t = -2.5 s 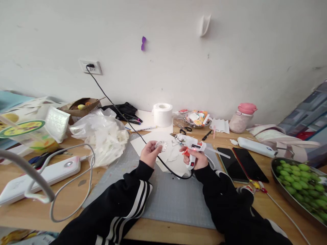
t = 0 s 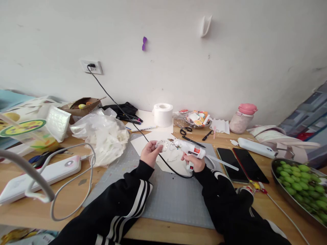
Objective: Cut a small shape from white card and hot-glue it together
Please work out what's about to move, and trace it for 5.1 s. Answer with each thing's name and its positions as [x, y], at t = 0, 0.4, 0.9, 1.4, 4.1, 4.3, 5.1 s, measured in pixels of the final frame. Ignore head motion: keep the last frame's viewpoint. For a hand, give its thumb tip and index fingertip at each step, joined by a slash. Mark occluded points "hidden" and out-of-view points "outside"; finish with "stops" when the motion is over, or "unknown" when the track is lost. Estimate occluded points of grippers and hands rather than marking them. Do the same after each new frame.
right hand: [185, 156]/[184, 160] [185, 157]/[186, 163] [184, 156]/[187, 163] [185, 157]/[182, 159] [182, 152]/[180, 152] unknown

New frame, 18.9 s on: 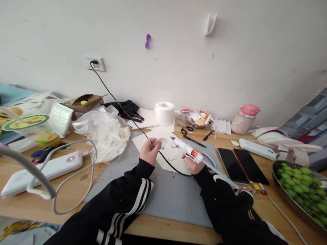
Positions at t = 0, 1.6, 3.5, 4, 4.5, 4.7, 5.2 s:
white hot glue gun: [189, 150] hidden [186, 152] [185, 152] [196, 141] [192, 144] [196, 147]
small white card cutout: [161, 143] [160, 141] [162, 145] [162, 144] [161, 142] [163, 146] [166, 149]
left hand: [162, 142]/[159, 142] [161, 142]/[158, 142] [162, 145]/[161, 145] [162, 145]/[160, 144] [164, 143]/[159, 142] [166, 146]/[161, 145] [169, 148]/[164, 148]

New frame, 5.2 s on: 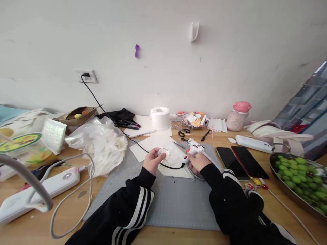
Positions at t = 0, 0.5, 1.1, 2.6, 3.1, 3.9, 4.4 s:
small white card cutout: [165, 154] [170, 156] stops
left hand: [167, 153]/[162, 153] [171, 156]/[166, 155] [172, 157]/[167, 156] [173, 159]/[167, 157] [174, 158]/[168, 156] [174, 157]/[170, 158] [175, 157]/[171, 158]
right hand: [185, 155]/[191, 166] [176, 156]/[176, 159] [175, 158]/[175, 159] stops

